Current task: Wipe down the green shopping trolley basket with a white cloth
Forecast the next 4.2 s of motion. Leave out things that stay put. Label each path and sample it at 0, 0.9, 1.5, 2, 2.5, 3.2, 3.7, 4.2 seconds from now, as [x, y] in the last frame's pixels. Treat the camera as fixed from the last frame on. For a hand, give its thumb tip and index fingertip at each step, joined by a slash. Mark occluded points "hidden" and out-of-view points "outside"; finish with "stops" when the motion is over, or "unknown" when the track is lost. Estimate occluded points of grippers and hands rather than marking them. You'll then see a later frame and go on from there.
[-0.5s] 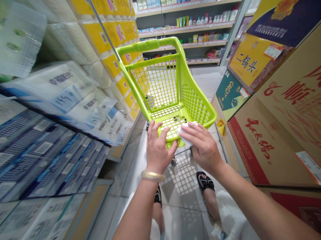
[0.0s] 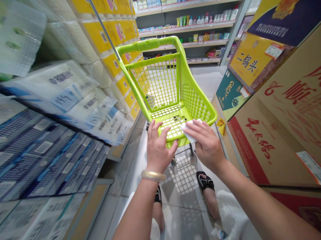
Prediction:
green shopping trolley: [169, 99] [169, 98] [169, 99] [168, 98] [165, 101] [159, 105] [162, 104] [165, 103]
white cloth: [190, 131] [189, 132] [201, 124] [204, 123] [198, 132] [168, 149] [178, 134] [177, 134]
left hand: [174, 139]/[171, 130] [174, 139]/[171, 130] [169, 137]/[172, 128] [164, 136]/[165, 124] [150, 142]/[152, 126] [133, 140]/[131, 126] [161, 142]/[165, 146] [157, 146]/[161, 153]
right hand: [197, 138]/[182, 130] [198, 139]/[182, 132] [207, 132]/[192, 123] [210, 129]/[197, 121] [201, 135]/[190, 133] [173, 152]/[159, 147] [182, 140]/[169, 134] [182, 140]/[169, 135]

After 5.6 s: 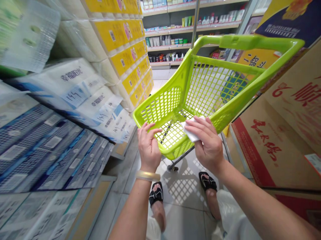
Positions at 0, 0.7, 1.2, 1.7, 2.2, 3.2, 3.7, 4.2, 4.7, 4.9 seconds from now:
green shopping trolley: [195, 105] [196, 104] [196, 104] [197, 104] [199, 102] [198, 103] [194, 105] [185, 106] stops
white cloth: [191, 131] [170, 150] [173, 148] [177, 143] [196, 129] [204, 123] [196, 127] [184, 131] [187, 129] [206, 116]
left hand: [152, 138]/[162, 133] [153, 137]/[162, 134] [153, 138]/[162, 133] [159, 138]/[164, 132] [176, 140]/[179, 134] [175, 140]/[177, 142] [162, 136]/[165, 136] [177, 140]/[176, 132] [177, 140]/[178, 135] [178, 139]/[178, 135]
right hand: [195, 137]/[180, 130] [180, 154]/[164, 151] [183, 151]/[167, 148] [188, 148]/[171, 145] [202, 135]/[187, 129] [206, 131]/[191, 124] [201, 134]/[186, 127] [193, 136]/[178, 129] [196, 133]/[181, 128] [208, 125]/[194, 117]

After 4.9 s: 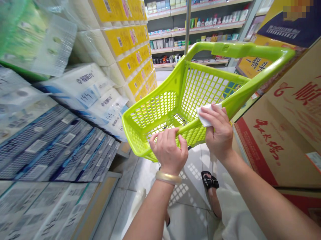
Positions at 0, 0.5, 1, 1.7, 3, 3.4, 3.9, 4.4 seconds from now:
white cloth: [206, 115] [206, 115] [203, 116] [200, 117] [202, 115] [197, 118] [207, 111] [210, 110]
left hand: [179, 136]/[180, 132] [171, 135]/[172, 134] [177, 137]/[179, 128] [178, 137]/[180, 129] stops
right hand: [207, 123]/[195, 116] [206, 125]/[193, 117] [204, 126]/[192, 118] [203, 126]/[190, 120] [204, 125]/[190, 118] [202, 126]/[189, 119] [208, 122]/[195, 115] [211, 120]/[198, 113]

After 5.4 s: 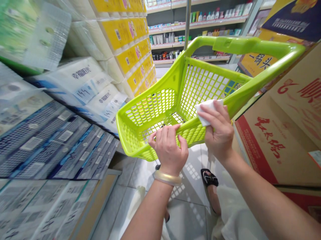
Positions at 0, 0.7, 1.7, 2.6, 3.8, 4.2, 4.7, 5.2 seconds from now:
green shopping trolley: [185, 103] [185, 103] [188, 104] [168, 126] outside outside outside outside
white cloth: [206, 112] [202, 112] [211, 107] [207, 123] outside hidden hidden hidden
left hand: [179, 136]/[180, 129] [178, 137]/[179, 129] [176, 135]/[178, 129] [143, 163]/[146, 159] outside outside outside outside
right hand: [208, 123]/[194, 115] [207, 121]/[193, 115] [212, 120]/[197, 112] [207, 139]/[190, 129] outside unknown

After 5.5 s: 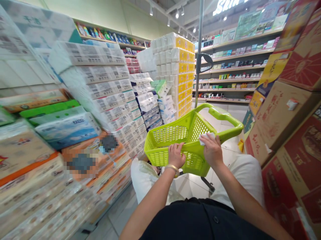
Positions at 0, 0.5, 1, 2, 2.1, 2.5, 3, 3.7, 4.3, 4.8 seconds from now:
white cloth: [205, 139] [213, 136] [221, 134] [223, 132] [214, 134] [219, 134] [224, 132] [214, 136] [209, 139] [236, 128]
right hand: [207, 143]/[199, 139] [215, 141]/[206, 135] [220, 140]/[212, 132] [222, 138]/[214, 131] [216, 140]/[207, 134] [220, 140]/[212, 133] [224, 139]/[217, 131] [218, 140]/[209, 135] [214, 143]/[205, 139] [237, 133]/[229, 127]

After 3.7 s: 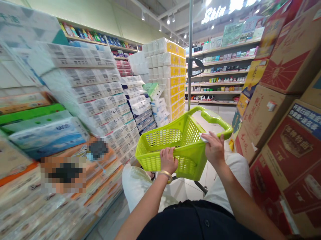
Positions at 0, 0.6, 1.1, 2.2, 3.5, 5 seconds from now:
green shopping trolley: [181, 145] [180, 146] [184, 145] [185, 140] stops
white cloth: [205, 137] [200, 140] [225, 129] [215, 143] [219, 147] [219, 142]
left hand: [174, 159]/[175, 149] [174, 159]/[175, 149] [179, 157]/[179, 149] [201, 154]/[197, 141] [201, 158]/[196, 145] [201, 158]/[195, 146]
right hand: [208, 142]/[200, 137] [205, 144]/[196, 141] [226, 134]/[219, 129] [218, 144]/[210, 142] [213, 149]/[214, 147] [217, 144]/[212, 141]

